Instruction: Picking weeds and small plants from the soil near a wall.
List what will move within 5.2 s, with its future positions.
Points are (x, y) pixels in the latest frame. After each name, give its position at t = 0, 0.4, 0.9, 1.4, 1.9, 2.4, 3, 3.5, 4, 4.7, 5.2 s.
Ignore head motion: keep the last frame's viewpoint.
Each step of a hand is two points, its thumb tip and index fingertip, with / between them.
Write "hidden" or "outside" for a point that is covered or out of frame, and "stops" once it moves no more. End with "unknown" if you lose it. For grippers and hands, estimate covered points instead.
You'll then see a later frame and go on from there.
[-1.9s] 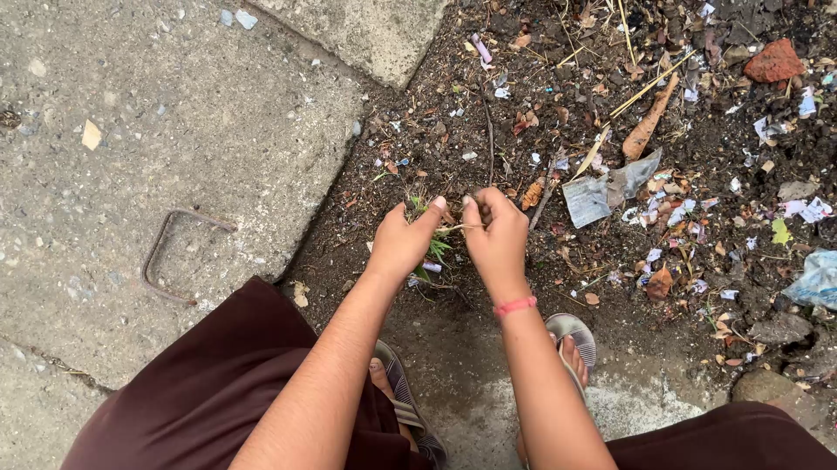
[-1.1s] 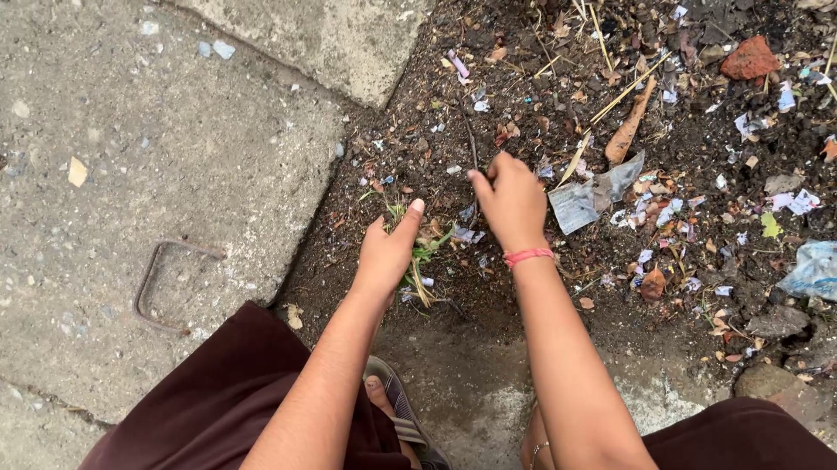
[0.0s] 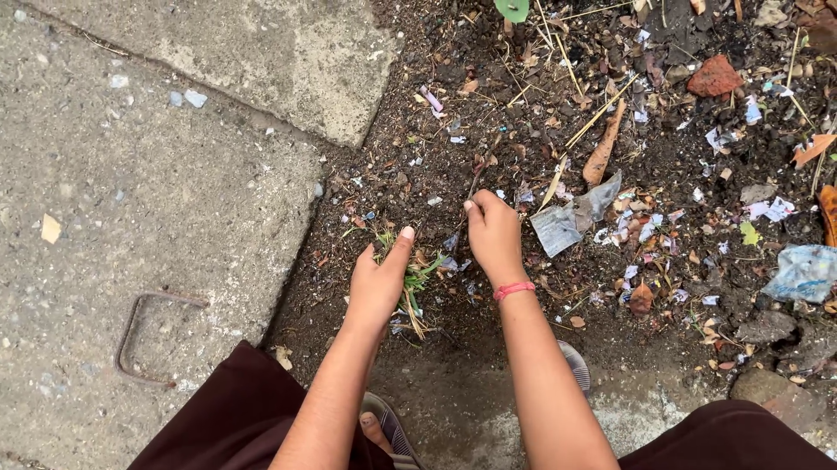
bunch of grassy weeds: (411, 277) (411, 278) (398, 278) (395, 288) (488, 274) (656, 231) (588, 134) stops
small broad-leaved plant: (513, 8) (513, 8) (513, 8) (513, 8) (513, 8) (513, 8) (513, 8) (646, 64) (675, 98) (667, 108) (669, 113)
left hand: (408, 232)/(404, 239) (408, 234)/(407, 239) (369, 205)/(388, 229) (376, 227)/(377, 237) (493, 203)/(441, 220) (700, 99)/(611, 143) (569, 52)/(556, 75) (574, 77)/(567, 93) stops
right hand: (468, 203)/(474, 207) (471, 209)/(470, 219) (436, 291)/(390, 268) (591, 348)/(542, 295) (709, 295)/(684, 259) outside/(823, 204) (631, 193)/(633, 188) (577, 99)/(581, 58) (589, 119)/(593, 128) stops

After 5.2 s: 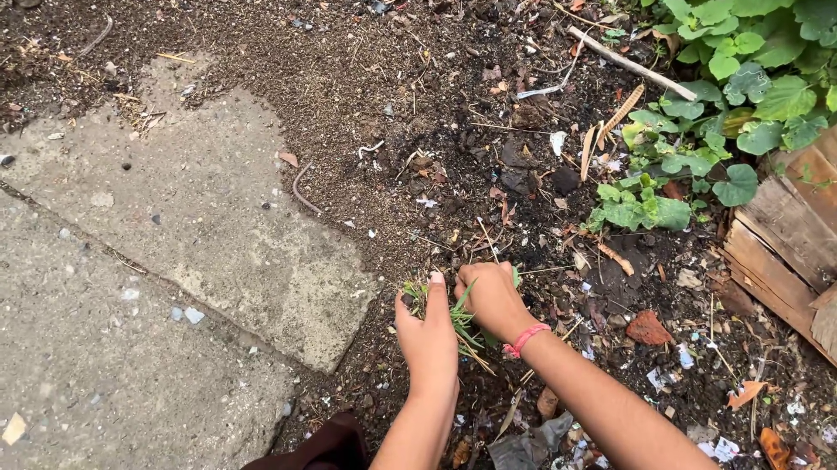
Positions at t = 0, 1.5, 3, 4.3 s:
bunch of grassy weeds: (451, 316) (431, 310) (487, 363) hidden
small broad-leaved plant: (509, 278) (479, 339) (655, 449) hidden
left hand: (434, 279)/(434, 284) (424, 280)/(425, 289) (586, 371)/(604, 359) unknown
right hand: (461, 286)/(465, 290) (465, 301)/(451, 293) (689, 413)/(670, 384) unknown

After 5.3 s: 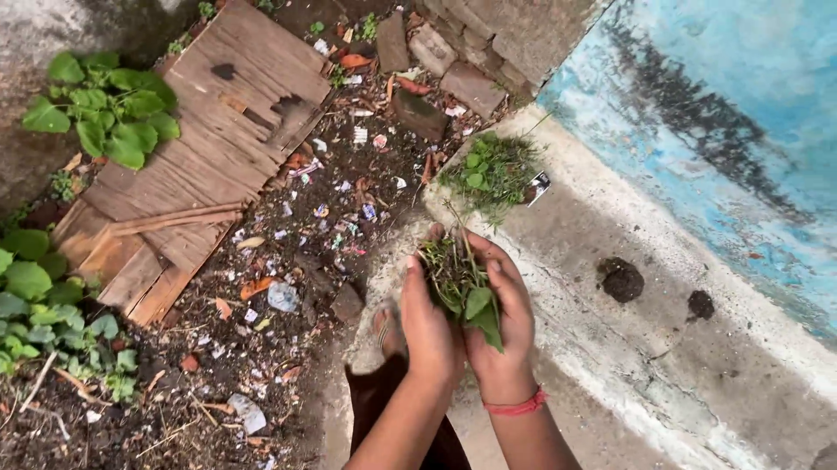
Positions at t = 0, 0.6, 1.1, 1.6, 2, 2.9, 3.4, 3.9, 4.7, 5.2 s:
bunch of grassy weeds: (456, 277) (500, 222) (509, 219) (484, 183) stops
small broad-leaved plant: (477, 307) (508, 193) (517, 181) (516, 155) hidden hidden hidden hidden hidden hidden
left hand: (412, 263)/(443, 240) (477, 157)/(484, 154) (494, 165)/(498, 166) (495, 144)/(486, 143) (491, 146)/(485, 143) (387, 152)/(386, 148) (305, 206)/(302, 201) (241, 282)/(242, 272) (207, 350)/(212, 337) (168, 340)/(173, 329)
right hand: (498, 267)/(477, 239) (527, 164)/(515, 150) (532, 155)/(523, 147) (552, 150)/(548, 152) (546, 149)/(543, 149) (442, 135)/(437, 140) (382, 170)/(381, 172) (305, 222)/(301, 220) (243, 276)/(236, 281) (185, 272)/(182, 278)

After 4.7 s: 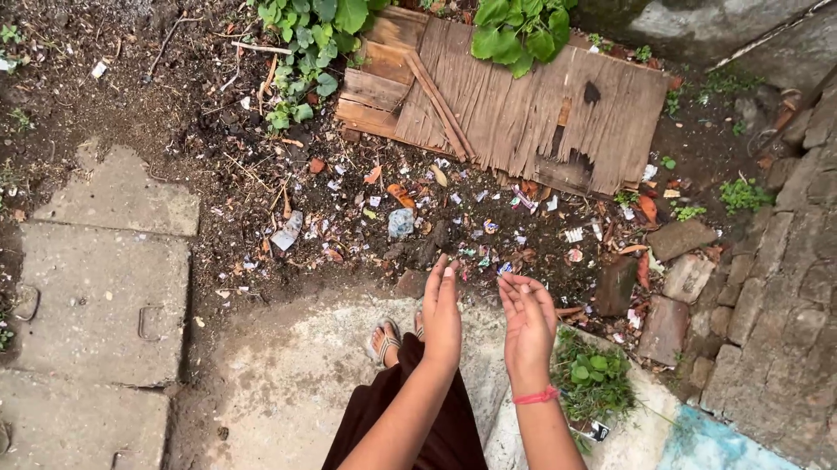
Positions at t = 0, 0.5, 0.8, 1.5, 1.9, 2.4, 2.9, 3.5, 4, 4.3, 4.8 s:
left hand: (446, 273)/(445, 256) (449, 240)/(448, 226) (425, 198)/(425, 187) (355, 122)/(362, 118) (311, 88)/(317, 85) (285, 68)/(295, 66) (268, 39)/(276, 40) (261, 49)/(267, 49) (276, 64)/(281, 62) (292, 80)/(299, 79) (260, 60)/(268, 65)
right hand: (526, 287)/(518, 280) (513, 232)/(504, 228) (484, 195)/(474, 191) (407, 116)/(400, 117) (373, 63)/(365, 66) (350, 41)/(342, 44) (322, 13)/(316, 16) (295, 23)/(290, 29) (298, 36)/(294, 38) (306, 36)/(302, 37) (301, 86)/(297, 89)

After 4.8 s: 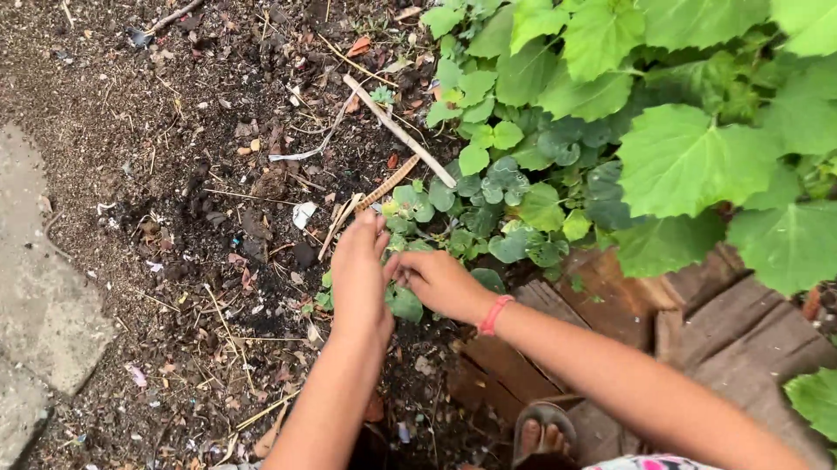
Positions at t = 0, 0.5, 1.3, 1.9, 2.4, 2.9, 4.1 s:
creeping vine with round leaves: (395, 285) (405, 291) (419, 281) (432, 192) (482, 130) (403, 219) (423, 261)
left hand: (367, 218)/(372, 212) (380, 210)/(386, 204) (349, 198)/(357, 188) (329, 193)/(335, 177) (342, 195)/(341, 178) (350, 202)/(353, 188) (393, 225)/(394, 211)
right hand: (408, 279)/(396, 275) (434, 295)/(419, 285) (439, 288)/(423, 284) (460, 228)/(449, 224) (498, 182)/(485, 183) (460, 235)/(434, 210) (489, 261)/(478, 251)

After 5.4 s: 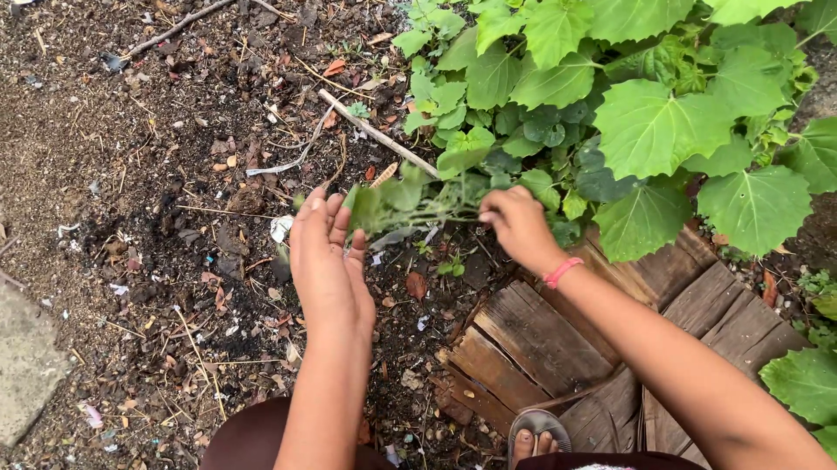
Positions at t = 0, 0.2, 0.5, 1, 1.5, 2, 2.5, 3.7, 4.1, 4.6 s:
creeping vine with round leaves: (405, 198) (404, 142) (432, 147) (437, 160) (415, 124) (411, 147) (388, 170) stops
tiny green sprout: (451, 266) (451, 266) (451, 266) (451, 266) (451, 266) (451, 266) (451, 266) (409, 261) (410, 263) (407, 251)
left hand: (312, 206)/(320, 188) (323, 206)/(327, 189) (335, 200)/(337, 184) (345, 197)/(346, 184) (354, 205)/(356, 192) (360, 207)/(358, 193) (362, 209)/(359, 195) (382, 230)/(380, 219) (381, 229)/(381, 220) (374, 228)/(371, 217)
right hand: (480, 216)/(483, 215) (503, 203)/(507, 200) (537, 205)/(538, 205) (536, 227)/(532, 226) (499, 170)/(515, 168) (479, 250)/(461, 235) (479, 257)/(466, 253) (424, 261)/(416, 258) (431, 267)/(421, 261) (421, 256)/(419, 247)

